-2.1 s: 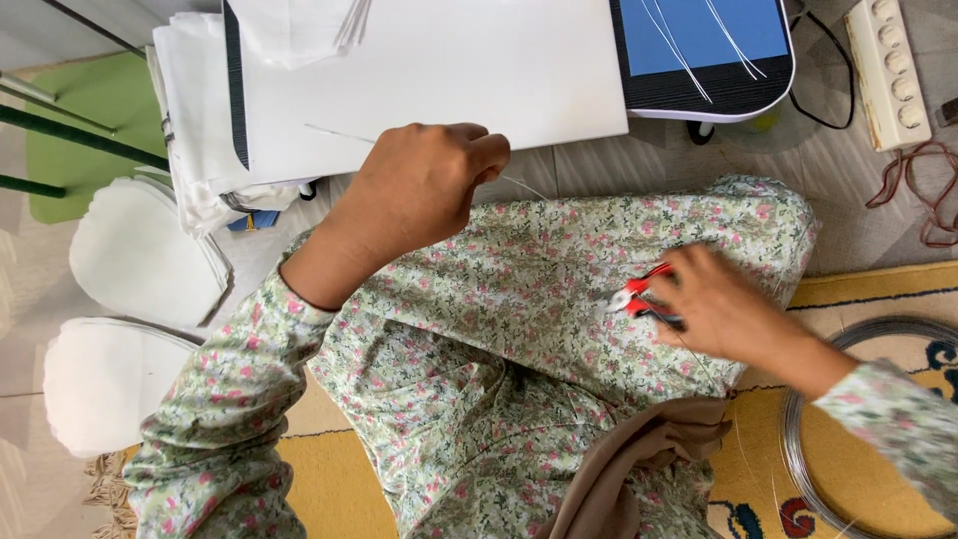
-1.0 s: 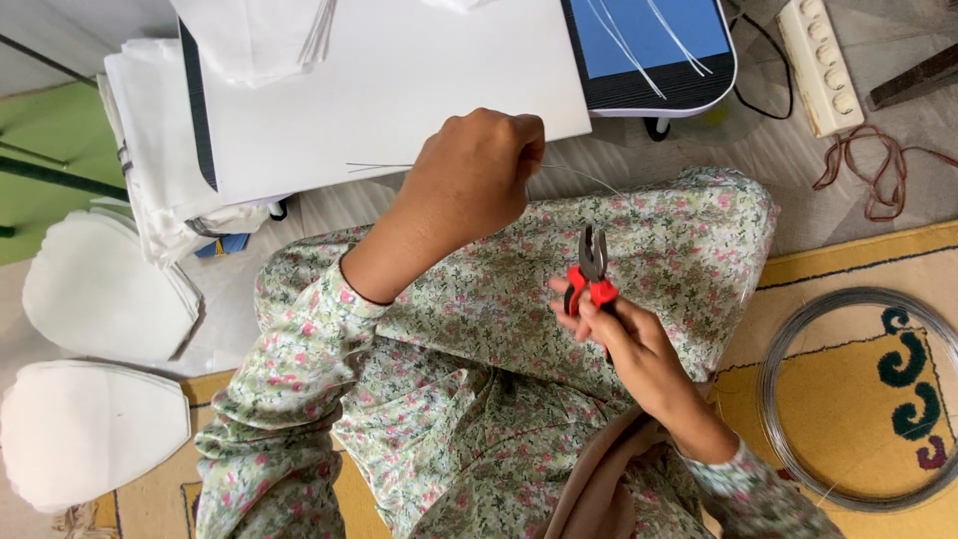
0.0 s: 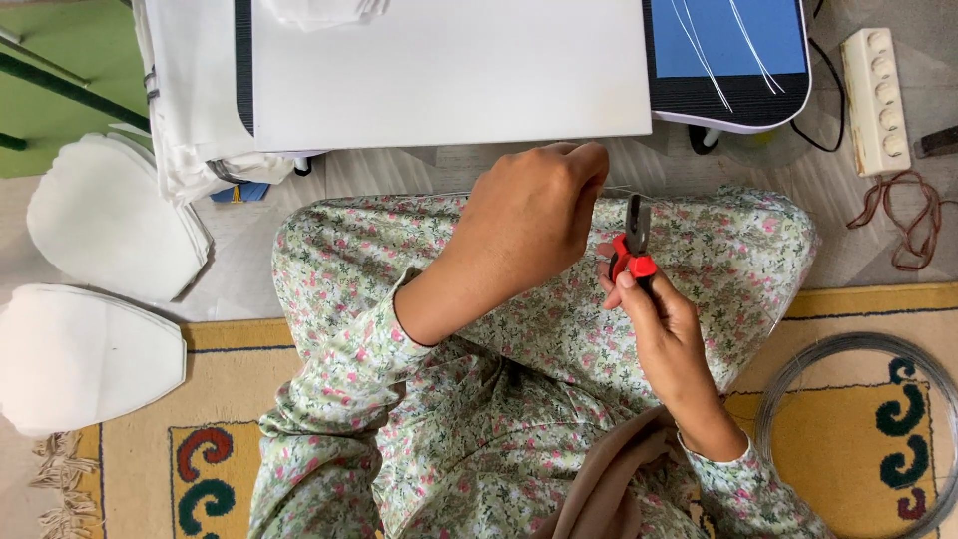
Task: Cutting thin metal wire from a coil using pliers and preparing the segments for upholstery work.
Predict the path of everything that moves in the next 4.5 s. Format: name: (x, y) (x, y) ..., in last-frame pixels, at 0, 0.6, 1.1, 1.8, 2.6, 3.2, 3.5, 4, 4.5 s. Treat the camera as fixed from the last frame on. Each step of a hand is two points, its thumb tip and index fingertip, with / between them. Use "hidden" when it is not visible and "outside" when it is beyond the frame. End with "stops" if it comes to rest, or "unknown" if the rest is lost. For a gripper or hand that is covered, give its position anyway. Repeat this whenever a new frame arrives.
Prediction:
red-handled pliers: (635, 255) (630, 258) (651, 239) (668, 243) (679, 253) stops
long wire strand from the coil: (617, 190) (660, 194) (693, 234) (734, 219) (747, 233) (750, 237) (752, 235) (751, 236) (756, 227)
left hand: (582, 185)/(597, 178) (589, 185)/(599, 187) (607, 205)/(609, 212) (625, 227)/(634, 230) (634, 238)/(653, 233) (636, 239)/(655, 234) (641, 236)/(657, 230) (640, 238)/(654, 235) (641, 232)/(653, 227)
right hand: (626, 273)/(604, 300) (621, 272)/(600, 301) (641, 263)/(613, 286) (644, 258)/(620, 266) (659, 265)/(657, 256) (655, 264)/(659, 264) (659, 261)/(667, 258) (651, 261)/(648, 251) (654, 240)/(649, 250)

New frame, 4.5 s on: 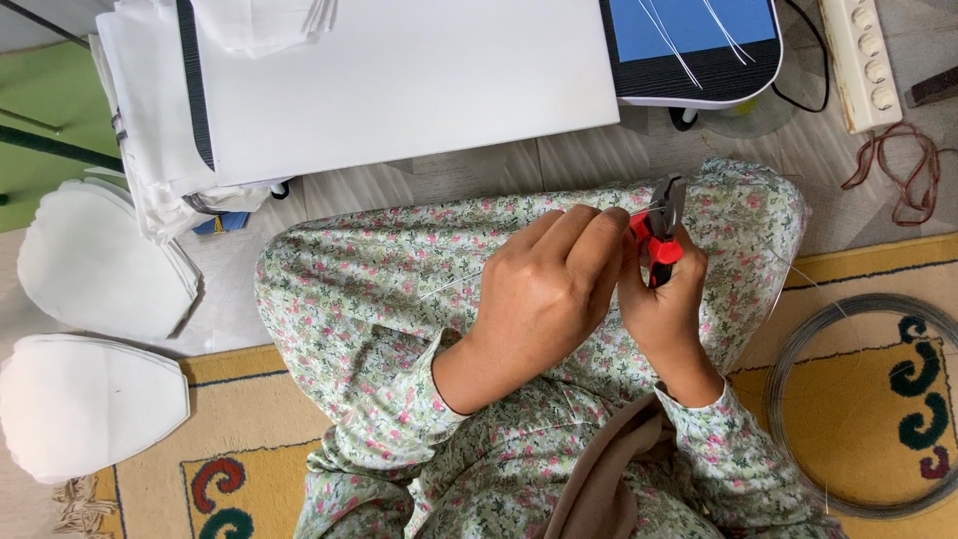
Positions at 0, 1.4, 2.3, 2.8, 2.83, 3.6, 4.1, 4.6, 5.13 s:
red-handled pliers: (659, 238) (619, 217) (620, 224) (618, 217) (618, 218) (604, 236) (587, 328) stops
long wire strand from the coil: (718, 222) (709, 237) (673, 224) (693, 247) (694, 250) (672, 290) hidden hidden hidden
short wire segment: hidden (466, 277) (448, 285) (442, 273) (444, 272) hidden hidden (424, 224) (682, 186)
short wire segment: hidden hidden hidden hidden hidden (565, 209) (614, 206) (617, 208) (644, 170)
left hand: (603, 237)/(614, 230) (584, 216)/(591, 207) (567, 226)/(581, 217) (569, 219)/(577, 213) (569, 219)/(578, 212) (557, 217)/(566, 212) (561, 205)/(576, 196) (560, 203)/(577, 195) (619, 188)/(638, 177)
right hand: (630, 233)/(626, 244) (587, 223)/(585, 235) (587, 210)/(597, 236) (594, 211)/(596, 230) (593, 211)/(596, 229) (588, 242)/(616, 259) (591, 334)/(602, 330) (619, 258)/(642, 215) (689, 256)/(691, 230)

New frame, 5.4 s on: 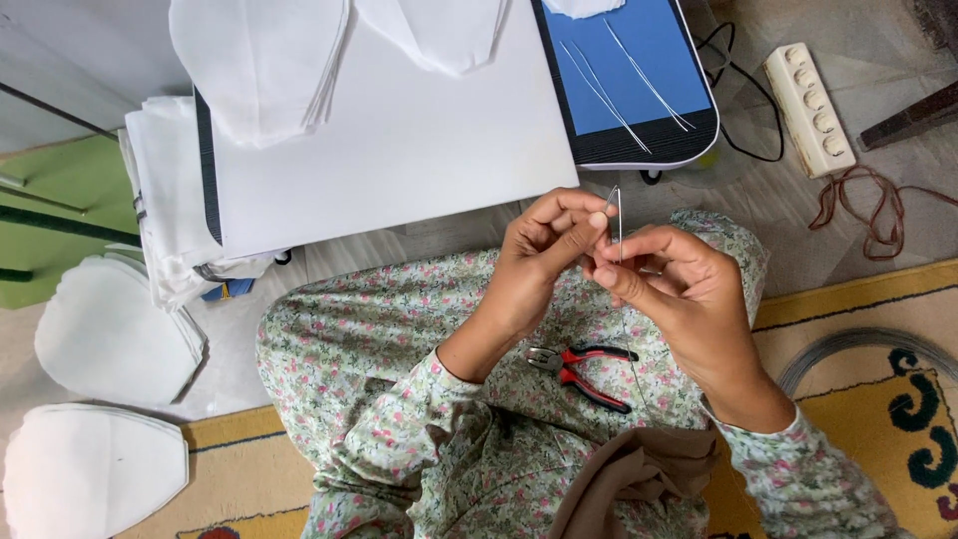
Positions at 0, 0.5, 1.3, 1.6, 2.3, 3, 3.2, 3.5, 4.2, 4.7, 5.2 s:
long wire strand from the coil: hidden (644, 389) (611, 336) (612, 332) (616, 340) (613, 321) (622, 307) (652, 282) (664, 249) stops
short wire segment: (618, 232) (582, 230) (559, 203) (561, 199) (566, 211) (576, 196) (594, 193) (649, 166) (645, 118) (647, 125) (652, 125)
short wire segment: (599, 217) (541, 238) (558, 184) (560, 179) (563, 188) (576, 170) (588, 166) (612, 164) (601, 124) (590, 122) (581, 95)
left hand: (597, 225)/(607, 209) (549, 197)/(559, 187) (553, 147)/(550, 140) (557, 149)/(554, 140) (559, 149)/(558, 135) (572, 142)/(574, 129) (585, 137)/(587, 125) (595, 108)/(593, 99) (584, 71)/(562, 49) (574, 72)/(553, 33) (584, 58)/(577, 47)
right hand: (604, 276)/(614, 258) (588, 267)/(595, 250) (567, 254)/(569, 252) (569, 253)/(572, 250) (572, 248)/(572, 245) (583, 241)/(582, 239) (599, 233)/(598, 232) (645, 211)/(644, 211) (646, 155)/(649, 158) (649, 163)/(652, 165) (654, 169)/(655, 173)

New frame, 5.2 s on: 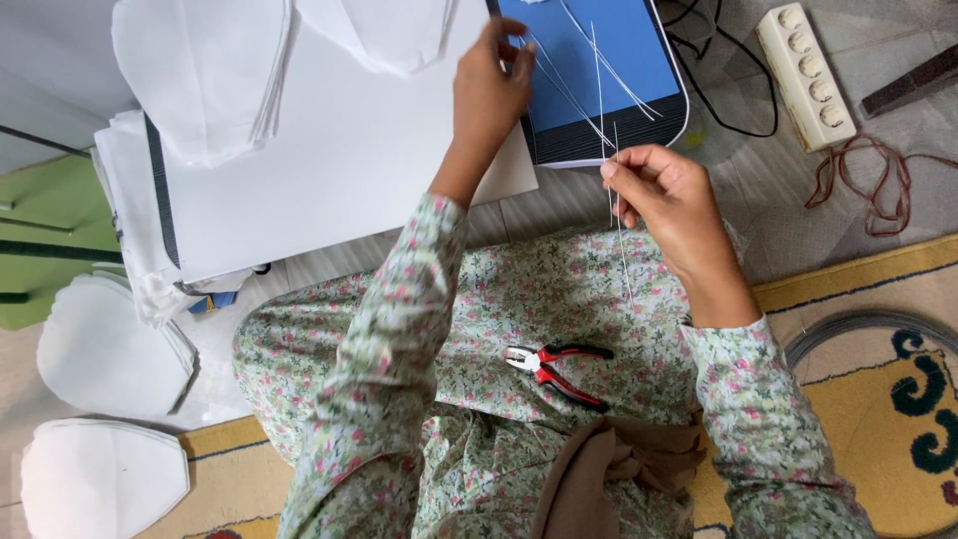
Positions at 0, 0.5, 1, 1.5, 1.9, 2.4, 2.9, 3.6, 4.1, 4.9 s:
long wire strand from the coil: (623, 252) (566, 295) (541, 297) (552, 313) (551, 326) (534, 332) (536, 340) stops
short wire segment: (602, 120) (535, 196) (506, 238) (533, 261) (543, 234) (515, 257) (519, 254) stops
short wire segment: (530, 90) (518, 90) (503, 89) stops
left hand: (532, 48)/(524, 36) (495, 148)/(506, 127) (503, 228)/(513, 212) (527, 238)/(516, 220) (534, 240)/(545, 198) (516, 214)/(530, 187) (524, 222)/(535, 194) (516, 207)/(533, 185) (519, 217)/(530, 186) (515, 198)/(530, 180)
right hand: (606, 168)/(609, 171) (532, 220)/(541, 218) (513, 221)/(518, 197) (535, 240)/(537, 216) (544, 230)/(551, 221) (513, 241)/(522, 228) (525, 229)/(527, 225) (525, 233)/(525, 226) (521, 237)/(526, 224) (517, 236)/(523, 222)

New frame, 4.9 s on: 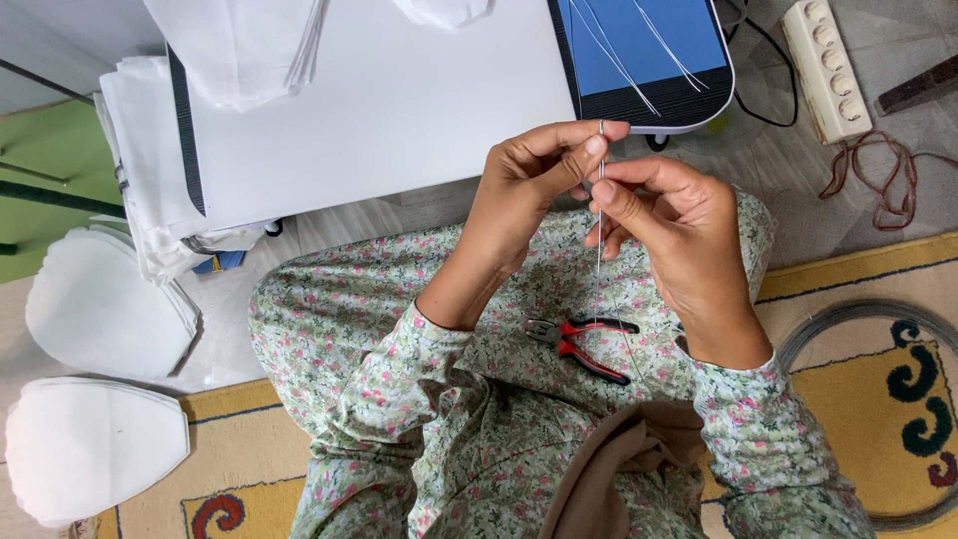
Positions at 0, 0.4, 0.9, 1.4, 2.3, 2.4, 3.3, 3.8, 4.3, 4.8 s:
long wire strand from the coil: (614, 292) (610, 293) (623, 284) (646, 272) (640, 257) (646, 254) (640, 222) (624, 227) (621, 241) (618, 246)
short wire segment: (600, 202) (599, 200) (582, 147) (572, 122) (540, 101) (522, 79) (498, 63) (504, 61) (505, 52) (508, 68)
left hand: (603, 143)/(614, 127) (610, 149)/(619, 131) (570, 83)/(581, 66) (536, 57)/(546, 41) (516, 47)/(521, 16) (498, 34)/(504, 14) (474, 17)/outside (486, 19)/outside (520, 61)/(526, 17) (510, 53)/(518, 7)
right hand: (597, 185)/(599, 173) (597, 185)/(596, 172) (582, 173)/(576, 158) (586, 159)/(569, 152) (575, 168)/(555, 140) (578, 167)/(553, 149) (559, 139)/(533, 130) (553, 141)/(532, 127) (554, 140)/(535, 138) (570, 179)/(553, 152)

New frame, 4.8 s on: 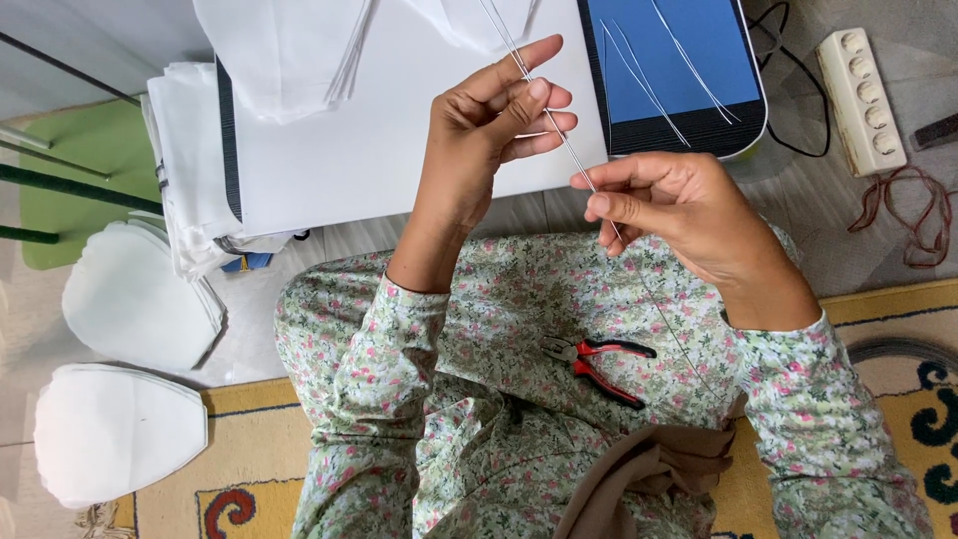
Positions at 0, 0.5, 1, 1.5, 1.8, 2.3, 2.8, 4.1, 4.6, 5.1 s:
long wire strand from the coil: (641, 277) (638, 291) (640, 294) (645, 289) (651, 298) (673, 312) (662, 284) (627, 61) (555, 135) (588, 164)
short wire segment: (542, 102) (542, 101) (545, 108) (543, 111) (556, 130) (544, 163) (428, 166) (370, 135) (325, 210) (332, 221)
left hand: (545, 90)/(554, 45) (556, 102)/(574, 59) (551, 102)/(563, 63) (542, 93)/(552, 54) (548, 105)/(548, 59) (589, 210)/(599, 215) (556, 226)/(559, 219) (476, 78)/(481, 83) (426, 157)/(431, 157) (449, 175)/(455, 175)
right hand: (596, 209)/(581, 182) (597, 217)/(591, 198) (595, 215)/(585, 197) (600, 220)/(590, 209) (599, 221)/(594, 221) (604, 238)/(602, 240) (715, 268)/(705, 241) (790, 263)/(754, 208) (616, 355)/(623, 342) (599, 386)/(607, 347)

